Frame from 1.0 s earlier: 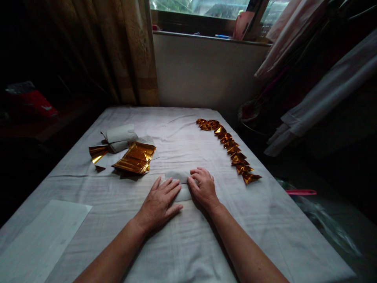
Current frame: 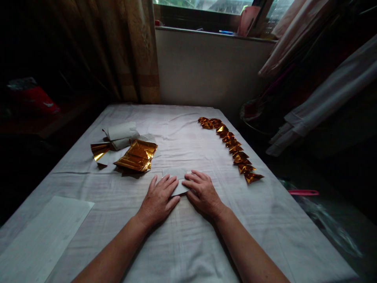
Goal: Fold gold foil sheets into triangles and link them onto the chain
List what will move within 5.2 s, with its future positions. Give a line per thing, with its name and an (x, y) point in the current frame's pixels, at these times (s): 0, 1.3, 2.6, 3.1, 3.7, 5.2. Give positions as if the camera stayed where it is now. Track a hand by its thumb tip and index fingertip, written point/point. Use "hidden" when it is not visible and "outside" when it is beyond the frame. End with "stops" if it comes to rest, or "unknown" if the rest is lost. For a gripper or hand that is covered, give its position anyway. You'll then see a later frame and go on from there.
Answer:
gold foil sheet with white backing: (178, 183) (175, 181) (176, 181) (178, 181) (178, 181) (182, 173)
left hand: (177, 197)/(180, 182) (167, 184)/(168, 168) (178, 195)/(181, 186) (175, 197)/(179, 187) (167, 196)/(170, 187) (177, 187)/(181, 183)
right hand: (189, 191)/(181, 183) (183, 179)/(185, 182) (179, 188)/(176, 178) (184, 198)/(184, 180) (184, 198)/(184, 180) (184, 182)/(182, 180)

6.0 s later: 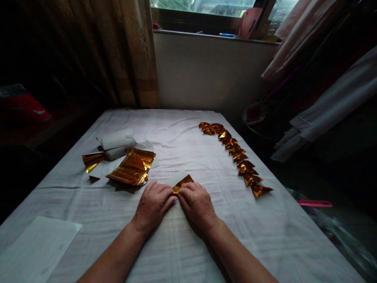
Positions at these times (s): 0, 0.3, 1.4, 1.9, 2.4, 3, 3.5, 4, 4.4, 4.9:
left hand: (175, 195)/(174, 195) (170, 190)/(171, 192) (170, 190)/(168, 193) (168, 189)/(170, 189) (177, 195)/(182, 188) (178, 198)/(183, 191) (177, 198)/(177, 192) (173, 192)/(176, 191) (177, 198)/(181, 196) (178, 199)/(182, 195)
right hand: (179, 194)/(178, 196) (180, 190)/(180, 195) (178, 188)/(181, 190) (184, 188)/(184, 192) (196, 185)/(190, 182) (197, 186)/(190, 177) (195, 188)/(187, 177) (185, 190)/(182, 188) (185, 192)/(184, 191) (185, 186)/(185, 188)

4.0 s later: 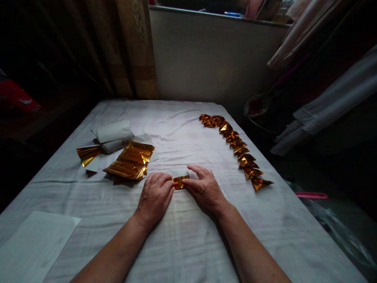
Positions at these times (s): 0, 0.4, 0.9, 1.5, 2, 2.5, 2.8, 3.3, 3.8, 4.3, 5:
left hand: (173, 186)/(175, 185) (177, 192)/(181, 190) (178, 193)/(182, 189) (180, 196)/(183, 191) (180, 197)/(183, 193) (179, 196)/(182, 193) (180, 196)/(182, 193) (173, 192)/(178, 188) (169, 187)/(172, 181) (171, 190)/(172, 184) (171, 187)/(171, 188)
right hand: (185, 184)/(182, 182) (185, 186)/(184, 185) (185, 181)/(185, 182) (183, 183)/(185, 182) (186, 178)/(185, 180) (180, 179)/(185, 180) (185, 176)/(184, 178) (181, 192)/(178, 185) (178, 191)/(180, 185) (179, 188)/(180, 185) (186, 184)/(185, 186)

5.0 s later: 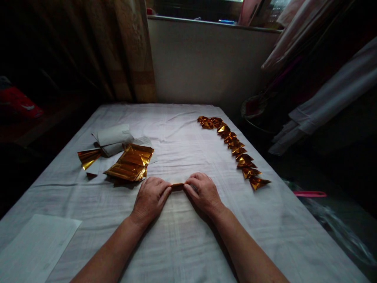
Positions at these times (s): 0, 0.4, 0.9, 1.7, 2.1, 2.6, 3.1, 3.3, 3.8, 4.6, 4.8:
left hand: (171, 188)/(171, 189) (170, 185)/(170, 181) (169, 183)/(168, 178) (171, 185)/(173, 182) (170, 185)/(173, 184) (177, 202)/(181, 184) (166, 197)/(170, 186) (170, 191)/(169, 188) (175, 186)/(175, 176) (178, 194)/(180, 196) (175, 195)/(180, 195)
right hand: (186, 185)/(185, 187) (186, 181)/(187, 183) (186, 181)/(188, 184) (173, 195)/(171, 179) (181, 195)/(183, 177) unknown

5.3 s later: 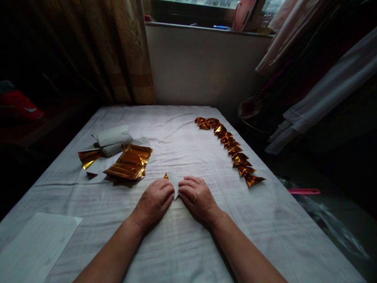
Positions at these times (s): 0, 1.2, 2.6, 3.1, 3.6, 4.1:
left hand: (173, 193)/(175, 195) (173, 193)/(171, 196) (173, 194)/(173, 193) (172, 194)/(175, 186) (172, 193)/(175, 183) (170, 193)/(177, 187)
right hand: (180, 193)/(176, 192) (177, 188)/(178, 188) (174, 171)/(175, 173) (172, 173)/(174, 169) (175, 173)/(175, 173) (185, 180)/(181, 177)

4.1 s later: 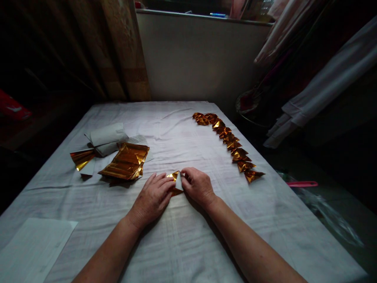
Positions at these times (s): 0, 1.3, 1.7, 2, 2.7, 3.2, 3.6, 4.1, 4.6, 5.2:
left hand: (169, 192)/(176, 186) (173, 190)/(172, 190) (177, 194)/(173, 189) (178, 194)/(174, 188) (177, 194)/(174, 186) (176, 194)/(173, 186) (173, 196)/(173, 189) (173, 197)/(174, 184) (173, 193)/(168, 182) (170, 190)/(171, 189)
right hand: (183, 177)/(180, 175) (185, 196)/(187, 200) (188, 192)/(187, 194) (186, 190)/(189, 191) (187, 190)/(188, 187) (186, 190)/(186, 192) (186, 194)/(184, 194) (185, 197)/(184, 194) (184, 192)/(183, 193) (185, 192)/(182, 191)

